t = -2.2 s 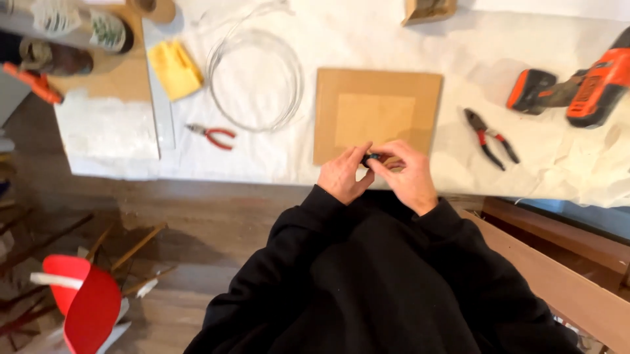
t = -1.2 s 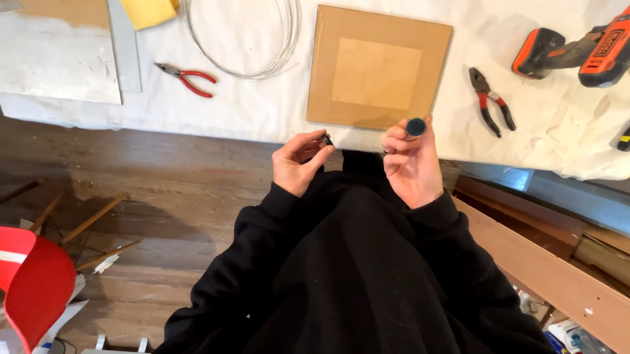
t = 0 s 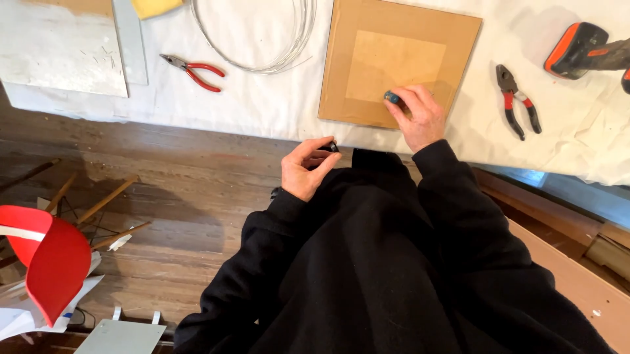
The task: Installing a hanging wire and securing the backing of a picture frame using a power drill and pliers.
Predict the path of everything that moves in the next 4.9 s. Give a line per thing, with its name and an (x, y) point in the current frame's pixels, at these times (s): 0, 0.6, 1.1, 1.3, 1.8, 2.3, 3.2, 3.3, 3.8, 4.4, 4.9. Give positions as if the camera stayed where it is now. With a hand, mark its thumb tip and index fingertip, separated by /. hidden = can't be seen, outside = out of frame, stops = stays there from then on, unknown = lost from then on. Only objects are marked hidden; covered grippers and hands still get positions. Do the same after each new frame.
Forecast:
small blue glue bottle: (393, 97) (436, 95) (403, 133) (410, 127) outside hidden hidden hidden hidden hidden hidden
small black bottle cap: (332, 148) (352, 130) (389, 135) (396, 130) hidden hidden hidden hidden hidden hidden hidden
orange and black cordless drill: (593, 54) (593, 54) (593, 54) (593, 54) (593, 54) (593, 54) (491, 172) (486, 167) (482, 162) stops
left hand: (336, 156)/(332, 139) (351, 145)/(347, 124) (387, 149)/(388, 125) (396, 141)/(395, 117) outside unknown
right hand: (387, 102)/(394, 93) (429, 104)/(434, 93) (401, 137)/(400, 125) (408, 133)/(407, 121) (492, 140)/(493, 130) (544, 117)/(611, 99) (472, 182)/(482, 165) (468, 179)/(482, 154) (465, 174)/(477, 148) stops

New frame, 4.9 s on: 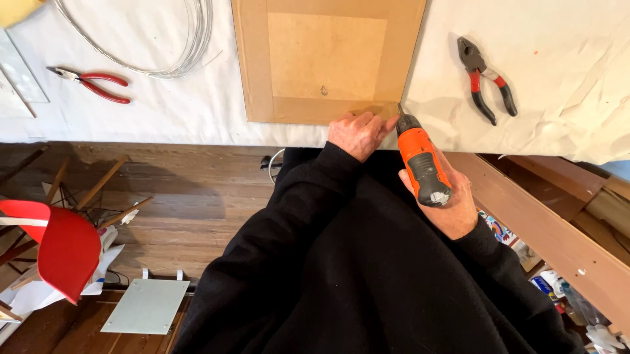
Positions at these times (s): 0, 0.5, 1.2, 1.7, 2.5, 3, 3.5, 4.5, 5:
orange and black cordless drill: (421, 161) (419, 159) (419, 158) (415, 127) (406, 120) (405, 121) (362, 147) (264, 156) (262, 155)
left hand: (395, 118)/(370, 134) (394, 117)/(369, 132) (400, 141)/(402, 125) (472, 148)/(459, 147) (447, 141)/(443, 139) (444, 143)/(440, 141) (364, 194)/(373, 172) (251, 106)/(230, 116) (251, 106)/(230, 116)
right hand: (403, 175)/(419, 141) (400, 174)/(417, 139) (407, 171)/(419, 142) (442, 173)/(429, 165) (424, 167)/(416, 168) (421, 164)/(416, 162) (390, 211)/(381, 188) (247, 179)/(259, 153) (244, 175)/(257, 155)

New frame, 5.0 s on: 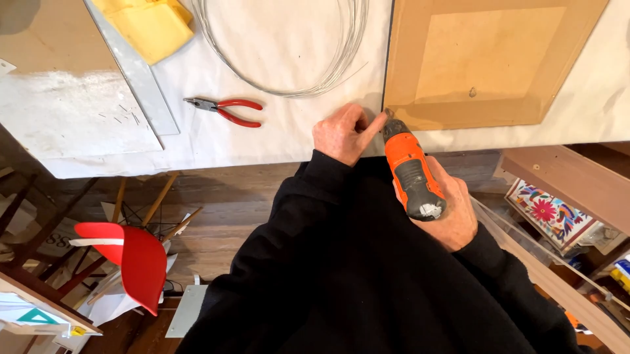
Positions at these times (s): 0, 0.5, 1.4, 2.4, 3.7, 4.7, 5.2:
orange and black cordless drill: (411, 169) (410, 167) (407, 167) (413, 165) (419, 146) outside outside
left hand: (383, 115)/(359, 128) (385, 115)/(360, 128) (385, 115)/(362, 127) (386, 119)/(364, 129) (470, 180)/(454, 174) (384, 114)/(377, 103) outside
right hand: (398, 194)/(408, 170) (397, 189)/(410, 169) (405, 199)/(417, 163) (412, 198)/(423, 167) (529, 192)/(536, 173) outside outside

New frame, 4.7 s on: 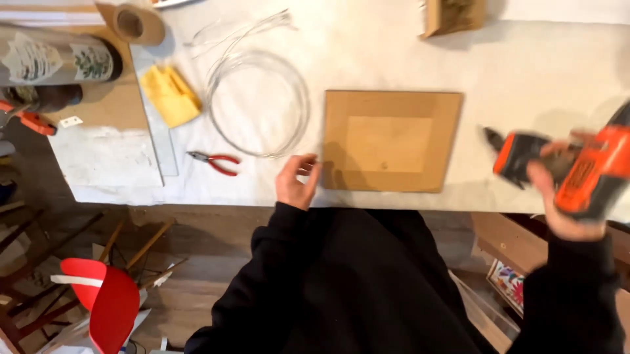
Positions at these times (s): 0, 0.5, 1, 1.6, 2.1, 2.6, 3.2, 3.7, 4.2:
orange and black cordless drill: (581, 167) outside (614, 101) stops
coil of silver wire: (258, 104) (258, 104) (247, 100) (261, 120) (215, 298) (251, 321) (251, 340) outside outside
left hand: (322, 166)/(318, 157) (441, 62)/(444, 53) (211, 120)/(193, 119) (218, 139)/(202, 124) (172, 286)/(153, 284) (178, 289)/(205, 263) (166, 323)/(207, 291) outside/(221, 315) (160, 353)/(219, 307)
right hand: (527, 175)/(566, 150) (590, 78)/outside (576, 121)/(566, 116) (325, 204)/(316, 174) (293, 260)/(281, 250) (347, 267)/(332, 248) (339, 253)/(331, 235) (302, 269)/(297, 272) (277, 284)/(268, 289)

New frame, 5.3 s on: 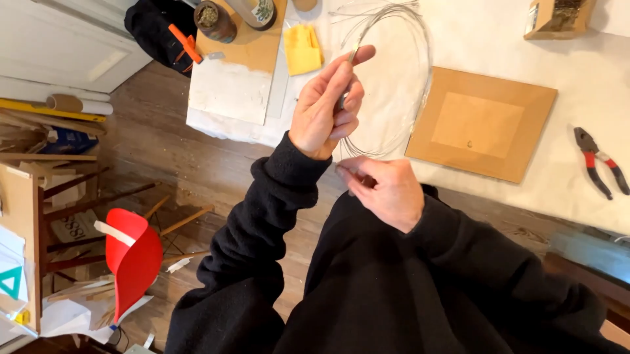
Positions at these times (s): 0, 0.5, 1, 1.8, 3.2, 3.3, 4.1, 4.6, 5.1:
coil of silver wire: (384, 84) (377, 35) (352, 50) (364, 51) (353, 63) stops
left hand: (344, 67)/(371, 50) (315, 34)/(346, 24) (295, 37)/(303, 43) (331, 35)/(332, 31) (400, 129)/(411, 116) (401, 155)/(409, 148) (396, 142)/(395, 141) (402, 140)/(401, 139) (402, 139)/(400, 138)
right hand: (343, 174)/(342, 165) (375, 192)/(377, 187) (568, 80)/(591, 90) (627, 122)/(619, 109) (456, 145)/(457, 145) (453, 144)/(454, 144) (538, 167)/(538, 170) (549, 169)/(544, 171) (539, 173)/(540, 168)

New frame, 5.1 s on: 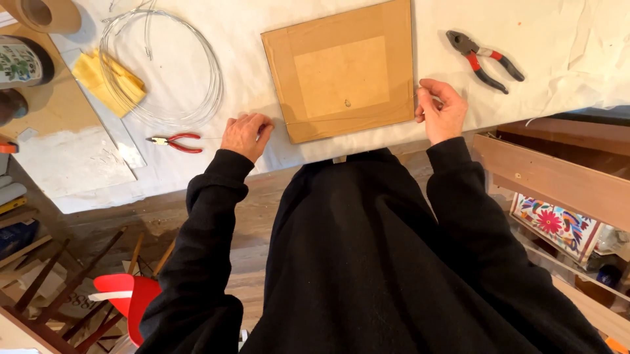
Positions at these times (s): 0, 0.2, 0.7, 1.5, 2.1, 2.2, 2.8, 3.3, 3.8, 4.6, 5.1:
small red-handled needle-nose pliers: (174, 142) (174, 142) (174, 142) (174, 142) (174, 142) (174, 142) (174, 142) (174, 142) (174, 142) (187, 170) (247, 158)
left hand: (271, 128)/(268, 128) (270, 128)/(268, 128) (271, 126)/(268, 126) (265, 129)/(264, 128) (270, 129)/(268, 128) (270, 129)/(269, 128) (269, 128)/(269, 126) (266, 133)/(265, 133) (243, 151)/(242, 149) (202, 148)/(204, 140) (209, 141)/(211, 134)
right hand: (423, 91)/(423, 84) (418, 93)/(427, 76) (414, 96)/(424, 78) (416, 97)/(429, 82) (422, 96)/(435, 82) (422, 96)/(436, 81) (422, 95)/(442, 74) (421, 99)/(436, 81) (254, 186)/(244, 168) (203, 168)/(198, 157) (253, 164)/(241, 154)

